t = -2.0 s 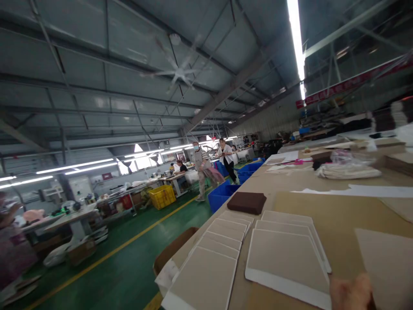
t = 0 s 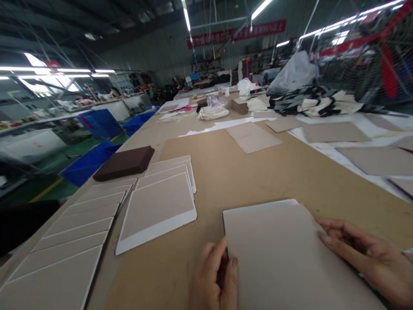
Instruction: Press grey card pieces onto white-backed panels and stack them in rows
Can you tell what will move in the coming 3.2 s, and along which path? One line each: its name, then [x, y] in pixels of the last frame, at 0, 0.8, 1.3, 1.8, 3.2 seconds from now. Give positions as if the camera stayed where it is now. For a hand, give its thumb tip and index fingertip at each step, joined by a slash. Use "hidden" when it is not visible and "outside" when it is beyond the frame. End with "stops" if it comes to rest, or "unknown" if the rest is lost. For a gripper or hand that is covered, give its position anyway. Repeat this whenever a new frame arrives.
grey card piece: [284, 263] [276, 251] [272, 246] [277, 251] [278, 245]
white backing panel: [261, 208] [261, 208] [261, 208] [261, 208] [287, 254]
right hand: [323, 233]/[313, 226] [310, 223]/[304, 218] [308, 218]/[301, 215] [308, 225]/[303, 217] [303, 200]/[294, 197]

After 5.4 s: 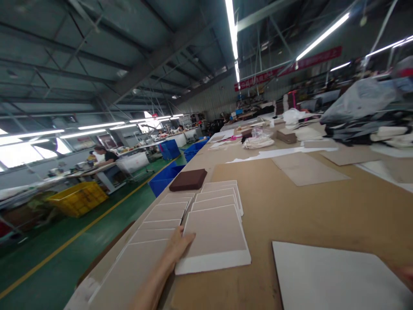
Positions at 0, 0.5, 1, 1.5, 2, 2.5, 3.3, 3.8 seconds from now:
grey card piece: [214, 231] [206, 221] stops
grey card piece: [308, 170] [308, 170] [309, 167] [313, 170] [345, 193] [362, 221] [369, 286] outside
left hand: [195, 233]/[191, 228] [264, 216]/[263, 204] [304, 180]/[298, 175] [295, 179]/[290, 178] [281, 184]/[282, 195] [291, 207]/[283, 217] [300, 257]/[278, 244] unknown

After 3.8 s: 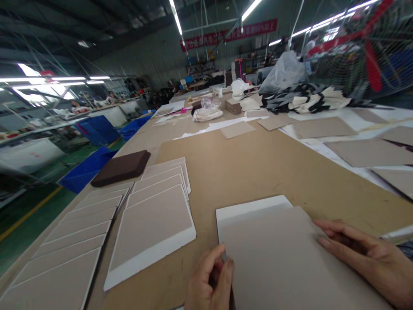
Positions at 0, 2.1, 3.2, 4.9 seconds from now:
grey card piece: [284, 263] [267, 247] [265, 242] [276, 237]
white backing panel: [253, 209] [253, 209] [289, 290] [276, 250]
right hand: [322, 236]/[312, 229] [293, 218]/[289, 215] [283, 241]/[269, 225] [330, 195]/[327, 209]

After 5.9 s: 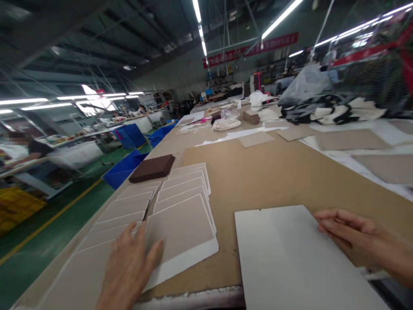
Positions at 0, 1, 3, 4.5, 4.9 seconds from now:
grey card piece: [256, 139] [256, 139] [283, 162] [278, 169] [299, 207]

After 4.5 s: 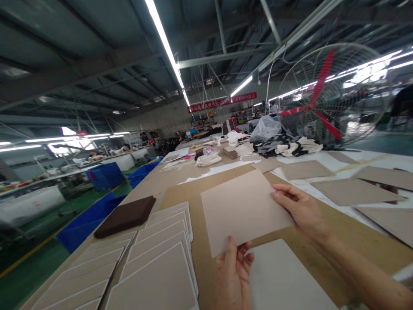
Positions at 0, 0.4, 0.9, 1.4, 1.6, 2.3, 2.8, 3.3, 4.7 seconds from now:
grey card piece: [245, 209] [267, 247] [271, 291] [269, 283] [271, 284] [263, 279] [261, 269] [263, 273] [274, 290]
left hand: [234, 235]/[234, 240] [214, 249]/[213, 238] [221, 286]/[218, 272] [233, 294]/[227, 279] [232, 286]/[229, 276] [227, 282]/[225, 271] [229, 282]/[224, 269] [231, 283]/[225, 269] outside/[257, 286]
right hand: [273, 193]/[275, 188] [298, 223]/[295, 218] [312, 269]/[308, 261] unknown

